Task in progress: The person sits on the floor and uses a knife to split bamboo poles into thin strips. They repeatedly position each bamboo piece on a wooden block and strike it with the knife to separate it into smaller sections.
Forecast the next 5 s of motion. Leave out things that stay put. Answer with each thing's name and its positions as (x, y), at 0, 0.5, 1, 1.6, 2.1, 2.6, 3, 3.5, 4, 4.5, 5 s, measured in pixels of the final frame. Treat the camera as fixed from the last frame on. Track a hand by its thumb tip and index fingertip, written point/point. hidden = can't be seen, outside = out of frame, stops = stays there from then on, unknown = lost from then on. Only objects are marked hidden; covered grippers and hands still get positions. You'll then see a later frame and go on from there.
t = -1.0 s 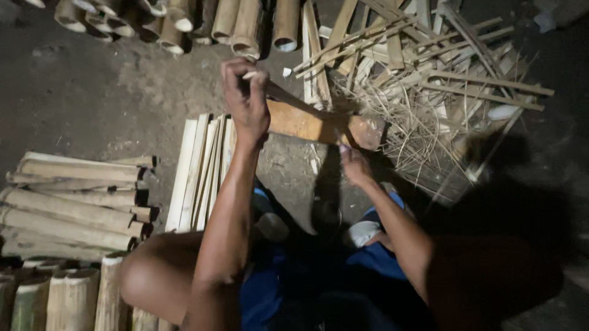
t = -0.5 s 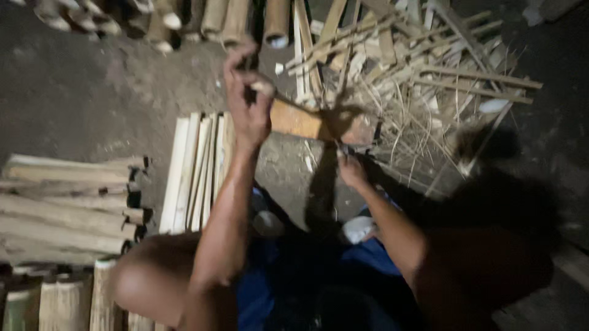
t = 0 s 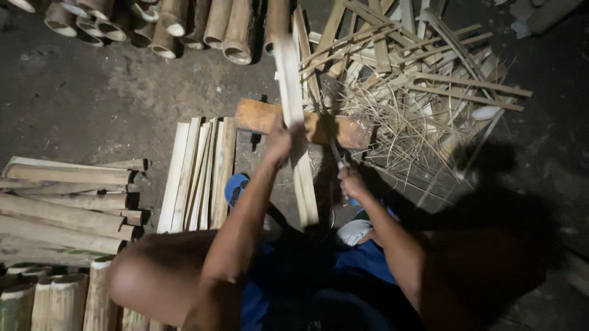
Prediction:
knife with blue handle: (331, 140) (328, 141) (332, 134) (330, 133) (297, 95) (306, 101) (329, 136) (309, 125) (200, 165) (172, 173) (176, 170)
flat bamboo slat: (295, 133) (282, 109) (280, 113) (286, 110) (286, 94) (283, 93) (277, 101) (217, 78) (158, 173) (56, 187) (56, 187)
curved wide bamboo slat: (187, 174) (187, 174) (187, 174) (187, 174) (187, 174) (187, 174) (187, 174) (187, 174) (187, 174) (187, 174) (173, 178)
left hand: (297, 125)/(295, 116) (250, 87)/(252, 73) (234, 81)/(254, 82) (256, 71)/(275, 80) (300, 82)/(263, 55) (272, 60)/(234, 50) (257, 68)/(221, 67) (235, 96)/(213, 102) (184, 176)/(173, 189) (142, 185)/(143, 191) (180, 199)/(171, 194)
right hand: (342, 165)/(340, 178) (334, 162)/(341, 161) (336, 153)/(342, 152) (342, 160)/(345, 161) (326, 162)/(329, 160) (324, 150)/(326, 148) (333, 152)/(336, 162) (327, 159)/(327, 169) (235, 186)/(247, 192) (211, 192)/(222, 195) (212, 195)/(223, 197)

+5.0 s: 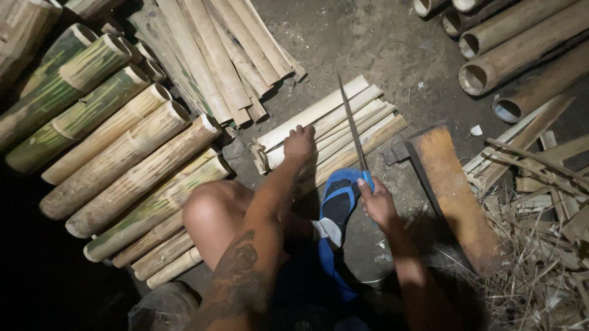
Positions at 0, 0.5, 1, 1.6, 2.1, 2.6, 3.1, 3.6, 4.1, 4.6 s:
knife with blue handle: (354, 133) (457, 126) outside outside outside outside outside outside outside (508, 247)
curved wide bamboo slat: (324, 123) (366, 54) (576, 180) (582, 267) (581, 269) outside outside outside (567, 258) (499, 259)
left hand: (313, 143)/(310, 133) (386, 110)/(365, 92) (576, 214)/outside (570, 285)/outside (569, 287)/outside (585, 296)/outside (565, 281)/outside outside outside (550, 203)/(539, 184)
right hand: (360, 180)/(361, 188) (424, 194)/(422, 198) (543, 287)/(572, 276) (577, 330)/outside outside outside outside outside (551, 306)/(570, 299) (489, 285)/(504, 271)

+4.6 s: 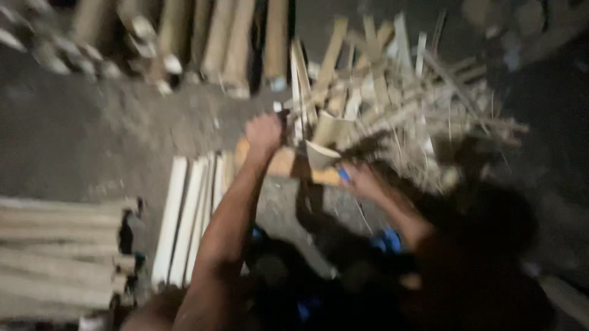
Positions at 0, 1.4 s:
knife with blue handle: (313, 145) (318, 121)
curved wide bamboo slat: (320, 156) (289, 58)
left hand: (289, 103)/(278, 98) (292, 53)/(273, 27)
right hand: (336, 176)/(335, 158) (330, 153)/(340, 135)

